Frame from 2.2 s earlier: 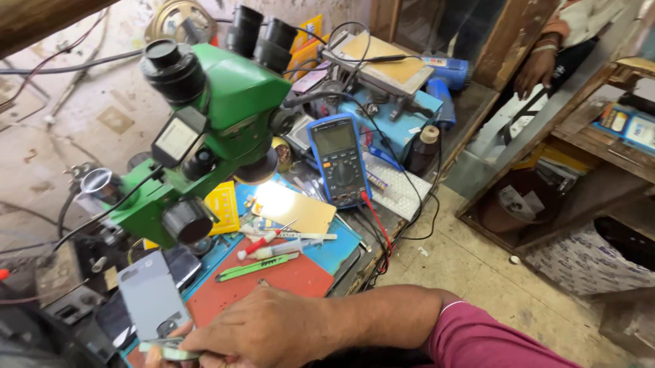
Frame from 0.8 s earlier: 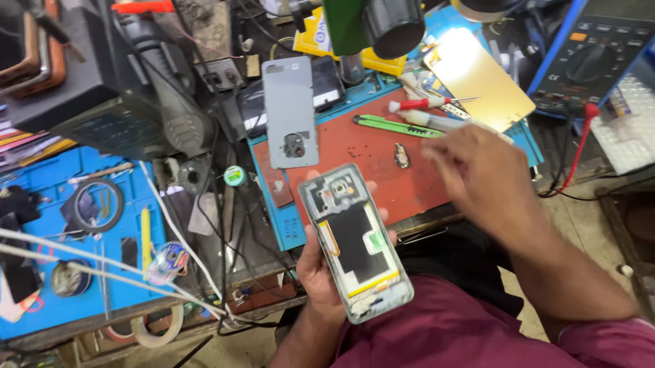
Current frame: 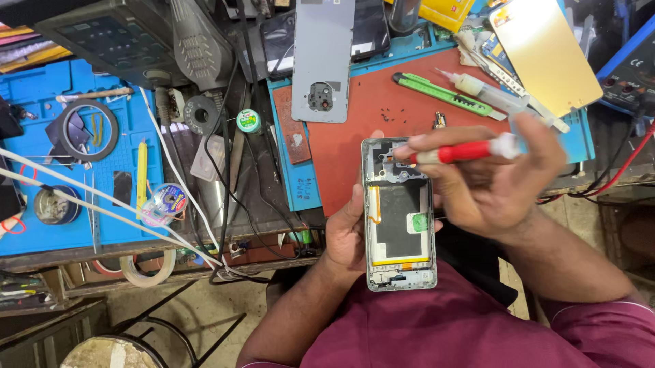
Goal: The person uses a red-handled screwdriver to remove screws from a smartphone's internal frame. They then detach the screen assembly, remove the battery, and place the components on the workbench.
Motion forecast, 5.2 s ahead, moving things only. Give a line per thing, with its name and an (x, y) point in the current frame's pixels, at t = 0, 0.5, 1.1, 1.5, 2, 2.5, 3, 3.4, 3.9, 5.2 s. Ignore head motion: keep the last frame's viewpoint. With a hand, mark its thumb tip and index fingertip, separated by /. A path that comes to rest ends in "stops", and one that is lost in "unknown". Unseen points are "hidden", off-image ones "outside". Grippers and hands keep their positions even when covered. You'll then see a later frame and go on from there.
red-handled screwdriver: (458, 152) (428, 154) (396, 161) (405, 159) (409, 155) (410, 142) (406, 153) (419, 147) (426, 159) (465, 127)
left hand: (354, 183)/(386, 144) (356, 183)/(386, 141) (358, 187)/(392, 141) (362, 183)/(405, 167) (361, 188)/(389, 141) (361, 185)/(401, 150) (361, 187)/(400, 145) (365, 190)/(395, 143) (369, 193)/(391, 144) (361, 193)/(396, 148)
right hand: (437, 164)/(499, 111) (404, 166)/(447, 123) (380, 180)/(396, 153) (397, 174)/(412, 150) (392, 171)/(410, 132) (388, 166)/(409, 116) (388, 167)/(407, 122) (400, 167)/(422, 110) (400, 180)/(437, 122) (426, 145)/(491, 87)

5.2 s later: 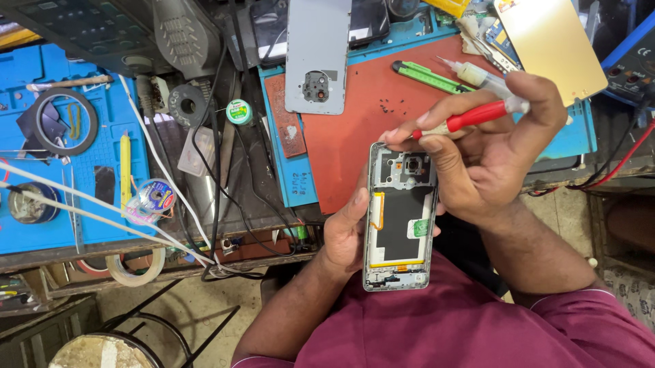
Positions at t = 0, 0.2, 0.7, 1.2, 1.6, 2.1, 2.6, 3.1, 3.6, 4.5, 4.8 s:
red-handled screwdriver: (469, 119) (475, 121) (476, 113) (476, 127) (486, 125) (472, 118) (468, 93) (465, 157) (427, 152) (408, 161) (422, 160)
left hand: (358, 188)/(394, 140) (360, 189)/(392, 135) (359, 188)/(388, 139) (362, 191)/(392, 134) (365, 190)/(392, 137) (375, 202)/(397, 144) (366, 196)/(401, 136) (368, 193)/(393, 141) (367, 190)/(396, 140) (367, 192)/(406, 150) (364, 190)/(389, 140)
right hand: (426, 138)/(497, 76) (427, 140)/(502, 82) (431, 134)/(501, 68) (427, 141)/(500, 85) (433, 143)/(517, 98) (431, 134)/(501, 70) (443, 118)/(513, 32) (423, 155)/(506, 135) (412, 166)/(427, 132) (406, 172)/(418, 149) (394, 173)/(424, 162)

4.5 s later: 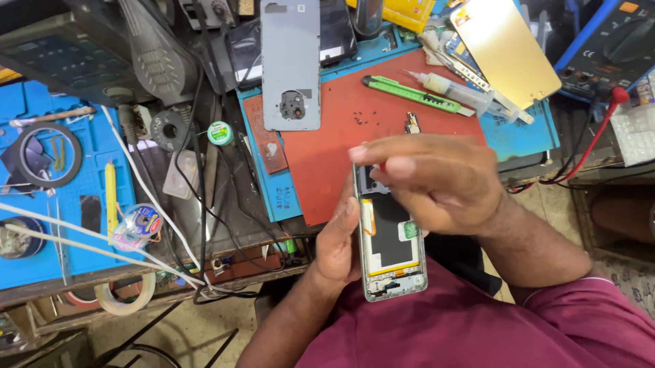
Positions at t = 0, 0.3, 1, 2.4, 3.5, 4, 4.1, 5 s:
red-handled screwdriver: (383, 169) (395, 168) (406, 155) (415, 155) (424, 155) (409, 155) (409, 156) (440, 176)
left hand: (349, 202)/(385, 159) (347, 200)/(368, 150) (357, 195)/(386, 144) (361, 199)/(389, 149) (359, 201)/(379, 143) (363, 203)/(376, 147) (366, 207)/(382, 155) (384, 213)/(389, 154)
right hand: (383, 180)/(388, 157) (373, 181)/(396, 168) (379, 165)/(409, 128) (399, 166)/(437, 127) (408, 166)/(452, 119) (385, 169)/(399, 110) (386, 172)/(401, 105) (410, 176)/(410, 156)

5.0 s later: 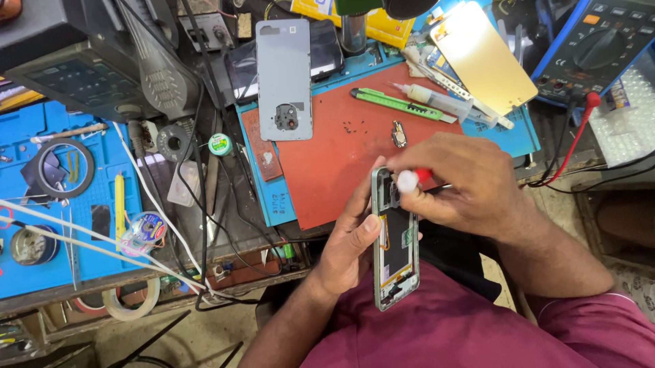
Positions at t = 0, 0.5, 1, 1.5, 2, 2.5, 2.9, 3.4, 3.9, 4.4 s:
smartphone with back cover removed: (395, 237) (399, 239) (399, 241) (401, 285) (382, 272) (364, 252) (339, 160) (340, 141) (345, 141) (358, 140)
red-handled screwdriver: (422, 178) (418, 179) (421, 184) (403, 229) (532, 83) (478, 49) (453, 75) stops
left hand: (376, 217)/(381, 162) (386, 222)/(387, 166) (391, 226)/(392, 170) (390, 267)/(388, 211) (347, 253)/(362, 197) (325, 244)/(325, 180) (338, 163)/(281, 106) (363, 167)/(297, 92) (371, 175)/(302, 93) (391, 173)/(333, 97)
right hand: (399, 181)/(398, 161) (398, 190)/(402, 175) (396, 195)/(406, 177) (394, 240)/(405, 219) (510, 96)/(516, 97) (472, 55)/(485, 41) (407, 160)/(398, 141) (371, 180)/(356, 131) (376, 182)/(358, 134) (392, 166)/(379, 108)

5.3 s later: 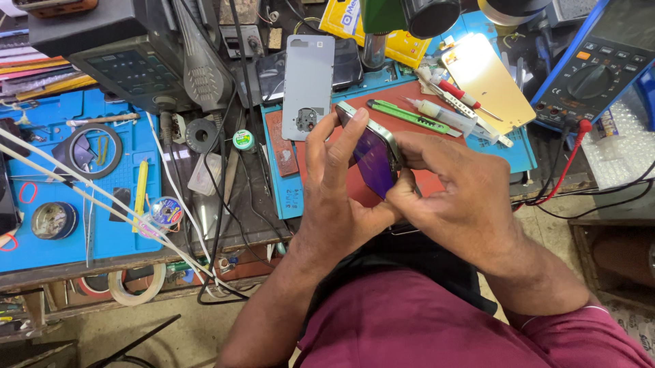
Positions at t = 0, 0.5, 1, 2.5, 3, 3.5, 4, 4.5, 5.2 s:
smartphone with back cover removed: (374, 155) (384, 161) (394, 155) (394, 162) (376, 165) (368, 160) (358, 186) (348, 263) (346, 273)
white coiled cord with metal pin: (33, 82) (33, 82) (33, 82) hidden hidden hidden (155, 143) (201, 178) (214, 190)
left hand: (407, 188)/(358, 122) (421, 197)/(379, 127) (397, 189)/(421, 134) (402, 218)/(340, 136) (360, 225)/(322, 161) (0, 77)/outside (312, 227)/(296, 183) (322, 260)/(338, 243) (337, 270)/(346, 251)
right hand: (392, 176)/(390, 136) (404, 166)/(403, 128) (447, 166)/(443, 143) (407, 205)/(397, 120) (399, 196)/(390, 132) (385, 190)/(381, 128) (358, 226)/(386, 157) (378, 252)/(362, 220) (392, 235)/(385, 231)

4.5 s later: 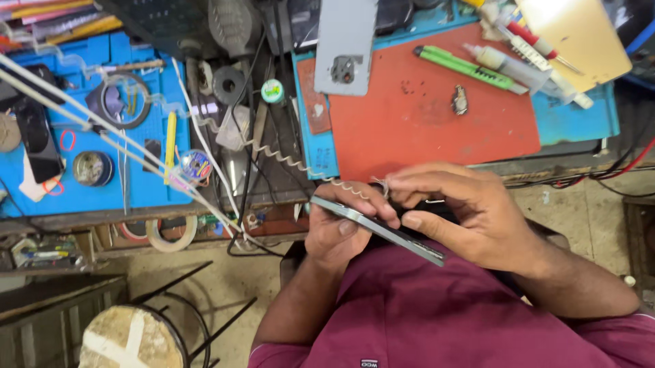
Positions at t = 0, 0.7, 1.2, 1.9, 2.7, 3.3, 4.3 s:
smartphone with back cover removed: (379, 229) (375, 239) (387, 240) (393, 243) (381, 236) (372, 161) (351, 145)
white coiled cord with metal pin: (227, 131) (243, 145) (260, 140) (263, 157) (266, 87) (239, 68) (239, 68)
left hand: (351, 225)/(369, 208) (366, 235)/(377, 217) (393, 242)/(392, 223) (402, 248)/(396, 230) (389, 229)/(383, 213) (386, 157)/(383, 139) (388, 130)/(381, 117)
right hand: (411, 220)/(396, 185) (427, 203)/(420, 198) (428, 208)/(423, 203) (429, 230)/(423, 208) (375, 125)/(374, 119) (419, 108)/(409, 94) (409, 121)/(413, 107)

